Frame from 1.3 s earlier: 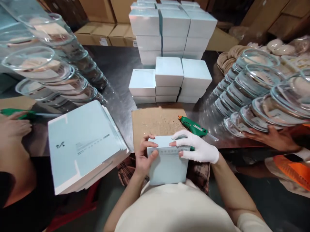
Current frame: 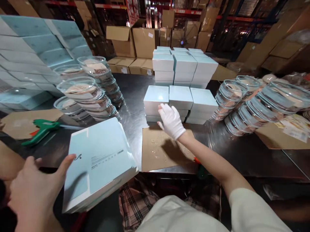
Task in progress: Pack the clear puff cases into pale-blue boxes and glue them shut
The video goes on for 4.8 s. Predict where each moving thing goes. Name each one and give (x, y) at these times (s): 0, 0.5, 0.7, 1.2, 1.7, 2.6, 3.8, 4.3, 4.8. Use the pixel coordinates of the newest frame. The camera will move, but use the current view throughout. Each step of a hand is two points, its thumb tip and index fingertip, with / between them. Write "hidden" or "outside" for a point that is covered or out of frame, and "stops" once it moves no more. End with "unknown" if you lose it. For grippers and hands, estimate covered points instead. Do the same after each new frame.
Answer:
green hot glue gun: (201, 169) (201, 169) (201, 169) (201, 169) (201, 169) (201, 169) (201, 183) (215, 167) (204, 151)
pale-blue box: (144, 167) (174, 172) (179, 187) (168, 204) (183, 178) (183, 182) (183, 182) (177, 184) (180, 185)
right hand: (161, 123)/(159, 110) (214, 167)/(213, 161) (202, 168)/(199, 163) (198, 198)/(183, 205) (199, 188)/(199, 162) (208, 188)/(205, 161) (194, 188)/(198, 189) (204, 174)/(208, 177) (194, 157)/(194, 151)

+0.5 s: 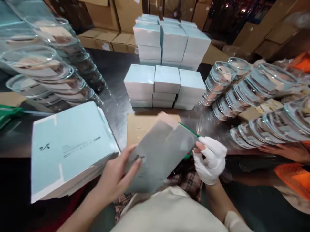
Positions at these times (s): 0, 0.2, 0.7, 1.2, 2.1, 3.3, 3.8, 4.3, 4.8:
green hot glue gun: (190, 131) (190, 131) (190, 131) (190, 131) (190, 131) (183, 162) (198, 148) (189, 134) (189, 134)
pale-blue box: (157, 155) (162, 167) (153, 182) (167, 159) (167, 163) (167, 162) (162, 165) (164, 166) (162, 171)
left hand: (144, 161)/(147, 152) (148, 166)/(157, 158) (150, 194)/(152, 166) (160, 185)/(155, 162) (157, 168)/(154, 159) (163, 155)/(160, 149) (156, 157)/(153, 151) (156, 162)/(153, 155) (152, 159)/(150, 158)
right hand: (195, 148)/(194, 142) (184, 149)/(182, 145) (179, 175)/(166, 182) (179, 167)/(183, 144) (189, 167)/(189, 143) (176, 168)/(179, 168) (188, 155)/(191, 157) (178, 139)/(180, 135) (175, 163)/(168, 155)

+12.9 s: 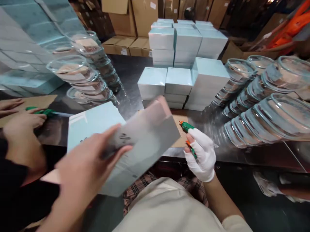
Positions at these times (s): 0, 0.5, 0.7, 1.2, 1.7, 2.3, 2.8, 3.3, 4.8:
green hot glue gun: (188, 129) (188, 129) (188, 129) (188, 129) (188, 129) (223, 136) (184, 166) (202, 140) (203, 142)
pale-blue box: (136, 145) (166, 178) (169, 183) (181, 162) (167, 169) (171, 165) (177, 162) (169, 164) (182, 147)
left hand: (138, 151)/(131, 133) (159, 183)/(160, 161) (155, 192)/(159, 168) (169, 191)/(167, 164) (163, 170)/(160, 162) (165, 156)/(162, 150) (174, 159)/(171, 153) (164, 159)/(162, 152) (179, 163)/(168, 138)
right hand: (187, 149)/(187, 136) (189, 176)/(177, 182) (198, 186)/(181, 185) (189, 174)/(190, 153) (199, 150)/(200, 150) (204, 148)/(206, 144) (181, 166)/(183, 167) (196, 145)/(192, 150) (202, 163)/(197, 161)

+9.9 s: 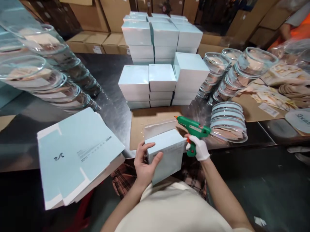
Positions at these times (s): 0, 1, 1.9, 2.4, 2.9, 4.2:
green hot glue gun: (193, 128) (181, 125) stops
pale-blue box: (166, 155) (165, 160) (155, 51) (163, 68) (163, 65) (163, 65)
pale-blue box: (80, 153) (80, 153) (80, 153) hidden hidden (156, 176)
left hand: (160, 153)/(153, 147) (159, 151)/(156, 150) (124, 160)/(95, 141) unknown
right hand: (189, 134)/(186, 138) (173, 153)/(166, 146) (164, 81)/(161, 60) (165, 73)/(163, 61) (177, 144)/(174, 133) (185, 176)/(174, 174)

